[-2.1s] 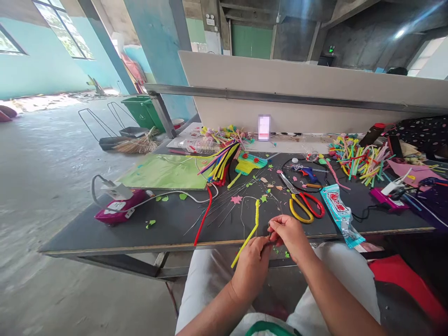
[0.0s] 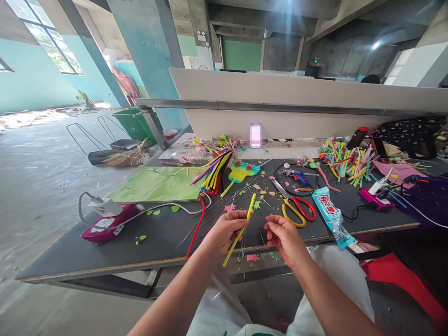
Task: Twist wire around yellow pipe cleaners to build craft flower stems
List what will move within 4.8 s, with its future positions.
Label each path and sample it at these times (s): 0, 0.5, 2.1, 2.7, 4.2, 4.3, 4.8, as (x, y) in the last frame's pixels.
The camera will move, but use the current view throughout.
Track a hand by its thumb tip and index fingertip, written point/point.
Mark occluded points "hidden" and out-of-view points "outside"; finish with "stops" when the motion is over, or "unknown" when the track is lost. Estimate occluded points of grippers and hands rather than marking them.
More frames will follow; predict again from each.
yellow pipe cleaner with thin wire frame: (243, 229) (248, 233) (260, 235) (259, 231) (267, 228) (267, 230) (277, 224)
left hand: (253, 222)/(253, 216) (257, 227)/(254, 227) (244, 207)/(235, 189) (269, 203)/(272, 205) (271, 197)/(268, 201) (271, 197)/(268, 202) (265, 184)/(268, 190)
right hand: (268, 222)/(268, 219) (277, 209)/(268, 208) (281, 210)/(278, 210) (279, 207)/(277, 206) (266, 223)/(263, 224) (266, 224)/(264, 225) (277, 218)/(273, 218)

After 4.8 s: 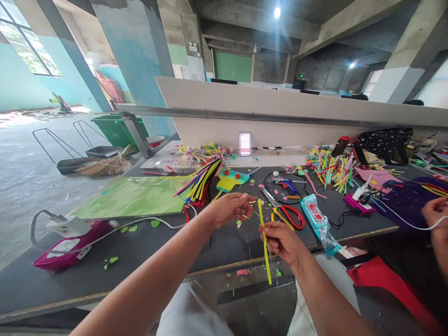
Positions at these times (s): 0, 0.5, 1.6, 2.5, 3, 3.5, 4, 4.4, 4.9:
yellow pipe cleaner with thin wire frame: (265, 237) (262, 237) (256, 235) (256, 232) (255, 234) (256, 233) (258, 234) (257, 234) (261, 234)
left hand: (252, 195)/(256, 201) (247, 215)/(249, 213) (261, 236)/(257, 242) (252, 245)/(254, 244) (250, 244)/(252, 251) (257, 250)/(260, 253) (257, 253)/(262, 255) (258, 253)/(262, 255) (260, 249)/(263, 255)
right hand: (264, 230)/(261, 230) (262, 231)/(259, 231) (259, 232)/(255, 230) (260, 228)/(259, 228) (261, 231)/(263, 231) (259, 233)/(264, 230) (260, 234)/(266, 230) (260, 232)/(264, 230) (262, 238)/(265, 243)

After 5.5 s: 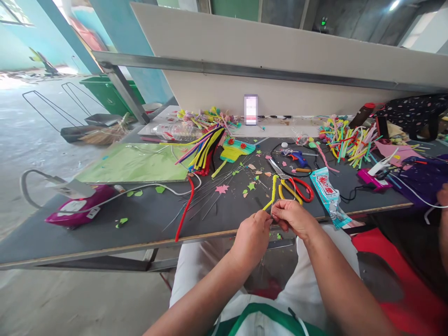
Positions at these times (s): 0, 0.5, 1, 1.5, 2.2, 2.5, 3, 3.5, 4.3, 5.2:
yellow pipe cleaner with thin wire frame: (269, 204) (269, 205) (270, 203) (270, 209) (253, 203) (256, 200) (258, 201) (273, 199) (263, 195) (231, 205)
left hand: (268, 220)/(270, 224) (269, 220)/(270, 224) (264, 217)/(264, 214) (274, 213)/(277, 213) (268, 214)/(265, 217) (265, 208)/(262, 213) (265, 207)/(273, 203) (256, 195)/(260, 187) (263, 201)/(260, 203) (237, 214)/(239, 223)
right hand: (270, 210)/(275, 216) (271, 210)/(277, 218) (275, 210)/(279, 215) (278, 218)/(281, 222) (269, 210)/(268, 208) (262, 215)/(256, 210) (264, 216)/(255, 218) (274, 212)/(271, 222) (266, 204)/(259, 209) (256, 216)/(250, 212)

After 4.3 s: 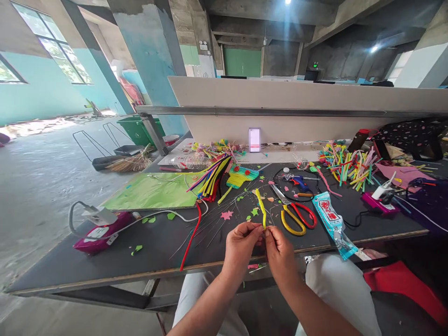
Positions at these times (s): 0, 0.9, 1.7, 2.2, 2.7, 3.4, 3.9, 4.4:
yellow pipe cleaner with thin wire frame: (264, 222) (234, 233) (241, 243) (242, 246) stops
left hand: (264, 228)/(261, 230) (239, 242)/(241, 251) (244, 255)/(243, 262) (247, 258)/(244, 266) (246, 261)/(245, 265) (245, 259)/(245, 262) (247, 262)/(247, 265) (245, 261)/(244, 262)
right hand: (267, 231)/(261, 236) (257, 244)/(252, 239) (252, 244)/(251, 243) (252, 246)/(250, 246) (252, 246)/(252, 248) (254, 244)/(251, 243) (250, 248)/(248, 248) (252, 248)/(251, 253)

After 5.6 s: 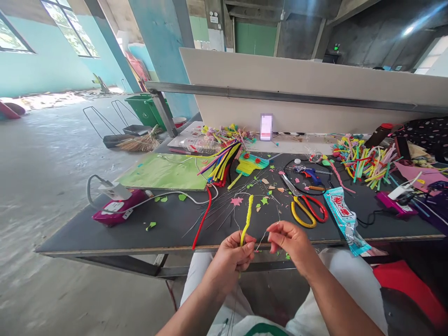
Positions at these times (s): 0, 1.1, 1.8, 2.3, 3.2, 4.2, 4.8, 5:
yellow pipe cleaner with thin wire frame: (246, 229) (262, 216) (263, 205) stops
left hand: (256, 243)/(253, 244) (254, 219)/(254, 208) (271, 217)/(273, 221) (267, 221)/(271, 221) (264, 220)/(269, 220) (262, 222)/(268, 223) (267, 222)/(271, 222) (268, 223)/(271, 223)
right hand: (272, 234)/(270, 232) (282, 211)/(277, 211) (288, 205)/(283, 208) (284, 211)/(280, 208) (284, 214)/(279, 210) (282, 213)/(278, 209) (275, 218)/(277, 225) (275, 219)/(276, 227)

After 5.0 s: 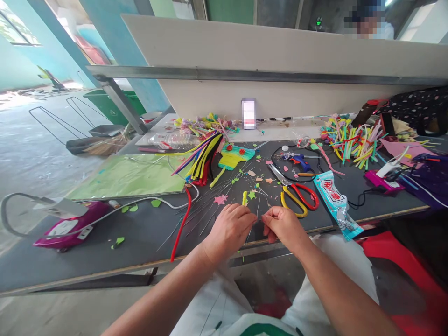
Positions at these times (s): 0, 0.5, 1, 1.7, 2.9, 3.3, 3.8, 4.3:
yellow pipe cleaner with thin wire frame: (245, 203) (244, 206) (244, 204) (246, 200) (248, 201) (249, 216) (251, 216) (250, 206)
left hand: (253, 221)/(257, 220) (247, 222)/(251, 215) (244, 220)/(251, 221) (242, 223)/(252, 222) (251, 224)/(258, 227) (253, 225)/(254, 206) (251, 225)/(250, 207) (247, 225)/(259, 217)
right hand: (261, 216)/(264, 224) (262, 217)/(264, 223) (263, 212)/(261, 218) (259, 221)/(258, 219) (258, 224)/(259, 226) (265, 215)/(265, 217) (267, 213)/(266, 216) (270, 214)/(272, 219)

